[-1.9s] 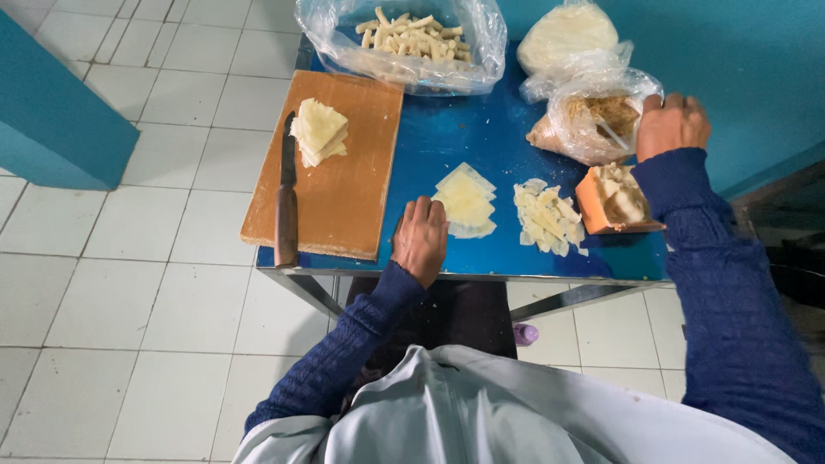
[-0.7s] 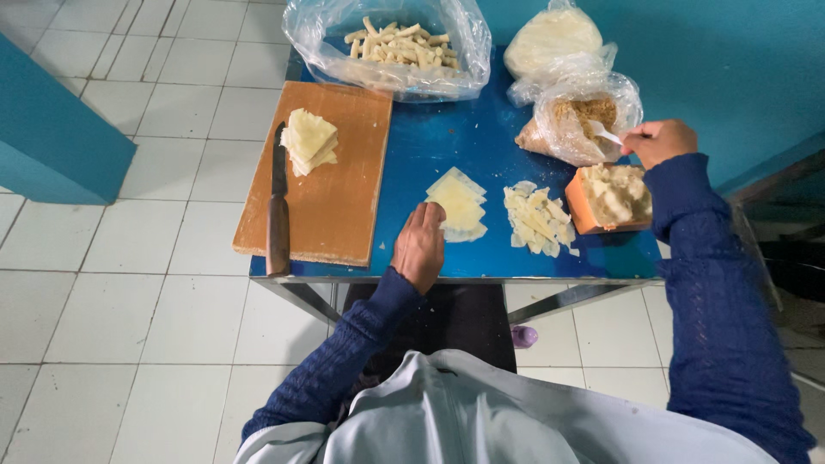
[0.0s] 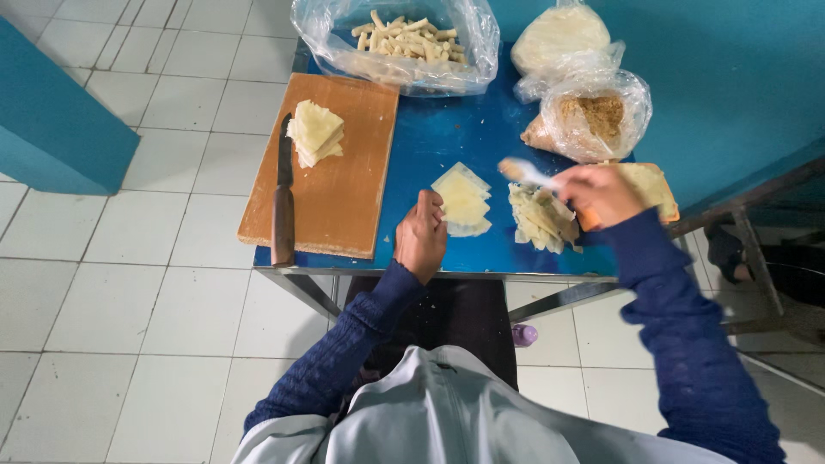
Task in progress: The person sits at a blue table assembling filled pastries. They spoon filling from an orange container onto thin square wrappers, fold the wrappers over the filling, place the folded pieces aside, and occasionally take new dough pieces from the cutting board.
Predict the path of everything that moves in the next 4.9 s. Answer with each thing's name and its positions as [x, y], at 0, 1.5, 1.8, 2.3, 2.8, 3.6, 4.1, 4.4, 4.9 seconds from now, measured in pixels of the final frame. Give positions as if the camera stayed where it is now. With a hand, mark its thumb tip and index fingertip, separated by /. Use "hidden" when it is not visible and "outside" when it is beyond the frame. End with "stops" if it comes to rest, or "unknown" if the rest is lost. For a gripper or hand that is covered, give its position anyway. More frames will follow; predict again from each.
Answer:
white plastic spoon: [531, 175] [605, 127] stops
thin pastry wrapper: [464, 217] [464, 217] [466, 222] [466, 226] [469, 215] [466, 218] [461, 215] [465, 216] [469, 235]
left hand: [439, 222]/[438, 202] [452, 222]/[453, 209] [458, 234]/[458, 209] [465, 242]/[464, 216] [461, 222]/[463, 218] [454, 224]/[460, 214] [444, 205]/[451, 198] [438, 208]/[442, 201] [440, 214]/[446, 204]
right hand: [565, 192]/[556, 188] [524, 198]/[522, 197] [491, 224]/[498, 218] [486, 233]/[480, 218] [476, 211]/[480, 208] [474, 223]/[474, 210] [469, 222]/[468, 212] [471, 218]/[473, 211] [477, 243]/[483, 237]

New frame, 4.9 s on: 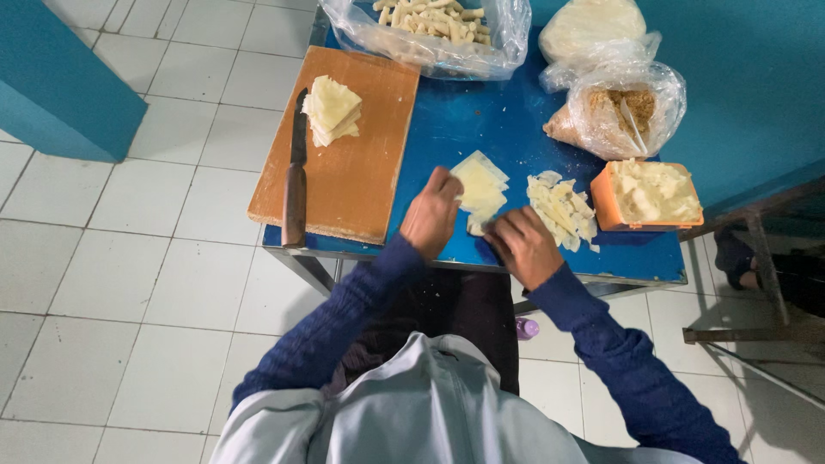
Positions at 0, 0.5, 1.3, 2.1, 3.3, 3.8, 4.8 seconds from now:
thin pastry wrapper: [481, 226] [480, 233] [479, 229] [481, 229] [496, 22] hidden hidden
left hand: [452, 202]/[458, 193] [476, 249]/[476, 236] [477, 235]/[474, 227] [476, 222]/[473, 221] [456, 196]/[443, 182] [452, 197]/[442, 187] [454, 199]/[442, 190]
right hand: [488, 234]/[495, 229] [489, 236]/[489, 231] [488, 235]/[488, 227] [493, 237]/[494, 228] [537, 57]/[526, 43] [634, 133]/[639, 136] [667, 115]/[666, 123]

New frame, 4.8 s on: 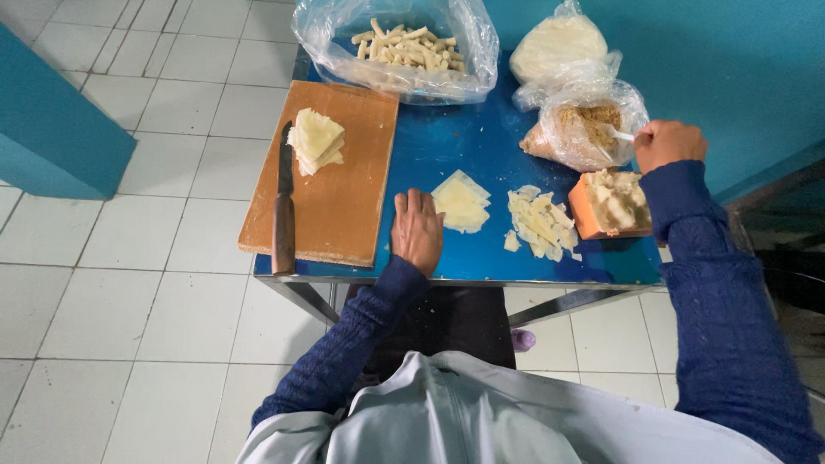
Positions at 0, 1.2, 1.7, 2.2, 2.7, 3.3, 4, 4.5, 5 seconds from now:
white plastic spoon: [620, 134] [495, 205] [481, 214] [609, 126] [606, 138] stops
left hand: [442, 216]/[429, 209] [444, 213]/[438, 208] [446, 213]/[441, 201] [454, 211]/[450, 202] [456, 230]/[457, 206] [464, 236]/[459, 207] [453, 206]/[455, 206] stops
right hand: [638, 126]/[638, 133] [523, 205]/[516, 206] [514, 219]/[508, 214] [628, 129]/[631, 133] [492, 216]/[498, 214] [484, 226]/[483, 214] [471, 208]/[472, 204] [476, 212]/[467, 207] [468, 220]/[468, 205]

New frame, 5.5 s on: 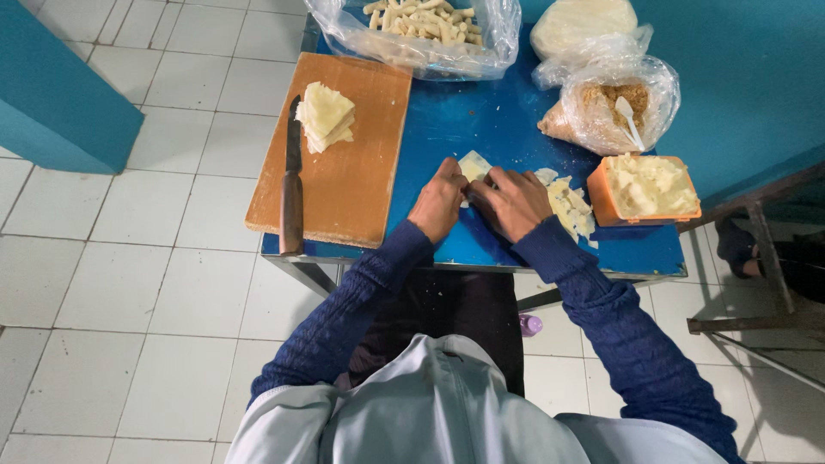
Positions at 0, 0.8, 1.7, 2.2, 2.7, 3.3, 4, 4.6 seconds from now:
thin pastry wrapper: [468, 197] [473, 197] [487, 217] [484, 242] [483, 241] [484, 239] [481, 250] [482, 245]
left hand: [458, 193]/[465, 191] [446, 195]/[455, 177] [446, 191]/[458, 175] [465, 256]/[473, 236] [475, 266]/[475, 238] [474, 244]/[474, 243] [476, 246]/[475, 246] [476, 244]/[472, 237]
right hand: [480, 201]/[476, 189] [485, 201]/[481, 188] [502, 225]/[503, 223] [498, 254]/[495, 232] [499, 252]/[496, 228] [496, 244]/[492, 238] [484, 261]/[488, 251] [486, 253]/[490, 246]

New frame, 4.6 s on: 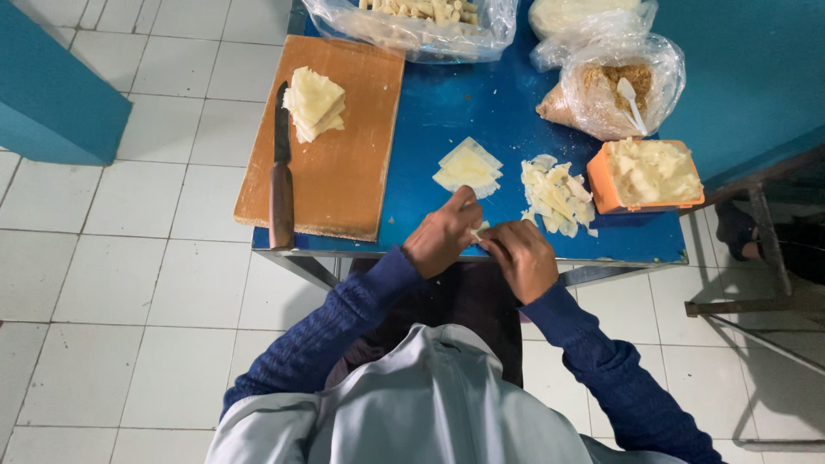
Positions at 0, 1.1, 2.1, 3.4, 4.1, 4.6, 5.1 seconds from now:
white plastic spoon: [632, 102] [632, 102] [632, 102] [644, 87] [645, 105] [656, 108] [655, 110]
thin pastry wrapper: [480, 233] [481, 220] [476, 215] hidden hidden hidden hidden
left hand: [474, 233]/[470, 226] [475, 220]/[478, 211] [468, 218]/[470, 211] [445, 182]/[441, 172] [442, 179]/[442, 165] [443, 179]/[444, 160] [444, 179]/[444, 155]
right hand: [484, 242]/[488, 234] [501, 230]/[491, 212] [484, 225]/[486, 209] [665, 94]/[664, 102] [670, 114]/[670, 116] [677, 110]/[676, 119] [677, 120]/[674, 122]

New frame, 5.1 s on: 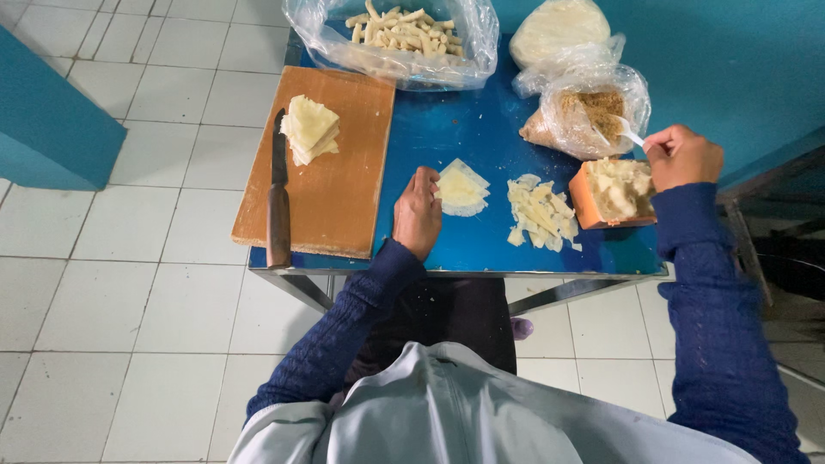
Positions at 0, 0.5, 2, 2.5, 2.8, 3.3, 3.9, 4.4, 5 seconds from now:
white plastic spoon: [630, 133] [506, 182] [606, 128] stops
left hand: [435, 199]/[434, 176] [436, 198]/[434, 173] [450, 204]/[450, 174] [458, 213]/[459, 184] [464, 217]/[465, 183] [465, 220]/[462, 184] [455, 210]/[457, 197] [449, 188]/[451, 187] [451, 185]/[450, 186]
right hand: [651, 142]/[648, 144] [530, 194]/[530, 190] [533, 180]/[533, 178] [491, 201]/[498, 199] [484, 202]/[496, 200] [479, 205]/[477, 198] [474, 191]/[480, 191] [467, 199]/[466, 191] [464, 192]/[468, 186]

